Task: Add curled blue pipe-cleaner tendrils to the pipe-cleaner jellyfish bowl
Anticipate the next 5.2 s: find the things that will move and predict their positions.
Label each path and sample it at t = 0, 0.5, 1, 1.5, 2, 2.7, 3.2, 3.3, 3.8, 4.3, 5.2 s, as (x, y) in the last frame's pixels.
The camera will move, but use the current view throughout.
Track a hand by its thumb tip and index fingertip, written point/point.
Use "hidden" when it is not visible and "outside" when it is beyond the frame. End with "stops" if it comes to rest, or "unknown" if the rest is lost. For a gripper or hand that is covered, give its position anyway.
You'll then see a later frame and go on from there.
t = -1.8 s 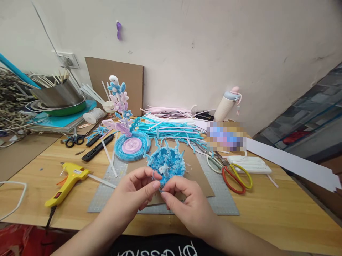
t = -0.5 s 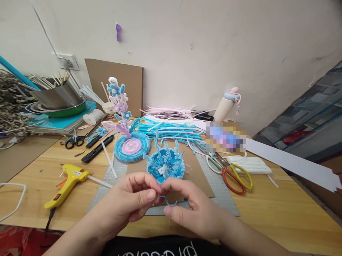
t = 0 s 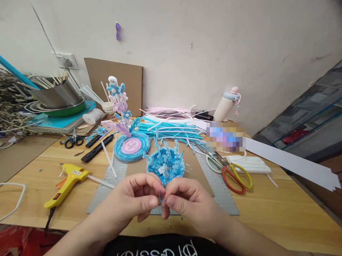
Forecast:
curled blue pipe cleaner: (162, 201) (167, 213) (172, 215) (181, 194) (208, 166) (200, 165) (214, 171) (212, 168) (206, 182) (195, 159) (178, 163)
left hand: (161, 199)/(163, 194) (161, 192)/(159, 193) (164, 191)/(163, 195) (157, 171)/(152, 173) (172, 179)/(168, 191) (177, 184)/(170, 188) (180, 183)/(175, 189) (180, 183)/(174, 189) (180, 193)/(170, 199) (149, 191)/(146, 206) (152, 189)/(146, 205)
right hand: (165, 199)/(165, 208) (164, 199)/(165, 212) (162, 197)/(165, 210) (173, 182)/(170, 172) (179, 175)/(178, 174) (172, 184)/(173, 183) (178, 185)/(182, 188) (181, 183)/(183, 183) (187, 191)/(191, 189) (184, 168)/(187, 170) (177, 171)/(175, 174)

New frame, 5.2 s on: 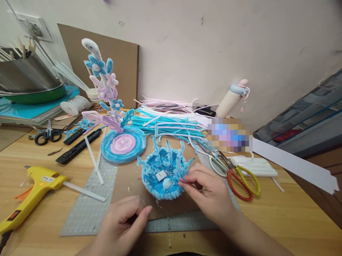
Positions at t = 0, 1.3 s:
curled blue pipe cleaner: (183, 171) (173, 168)
left hand: (148, 206)/(140, 229) (152, 175)/(162, 173)

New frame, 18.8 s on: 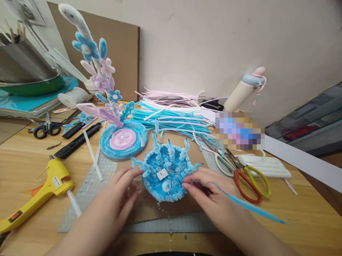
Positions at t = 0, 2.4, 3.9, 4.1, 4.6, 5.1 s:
curled blue pipe cleaner: (232, 197) (220, 222) (202, 186) (196, 182) (189, 179) (188, 180)
blue pipe-cleaner jellyfish bowl: (166, 174) (172, 181) (166, 177) stops
left hand: (140, 186)/(147, 173) (150, 203)/(156, 203) (143, 191)/(147, 194) (143, 190)/(145, 193) (143, 189)/(147, 192) (142, 190)/(144, 180)
right hand: (187, 181)/(184, 186) (193, 195)/(187, 197) (193, 185)/(188, 186) (190, 183)/(187, 184) (185, 186)/(183, 185) (185, 186)/(184, 184)

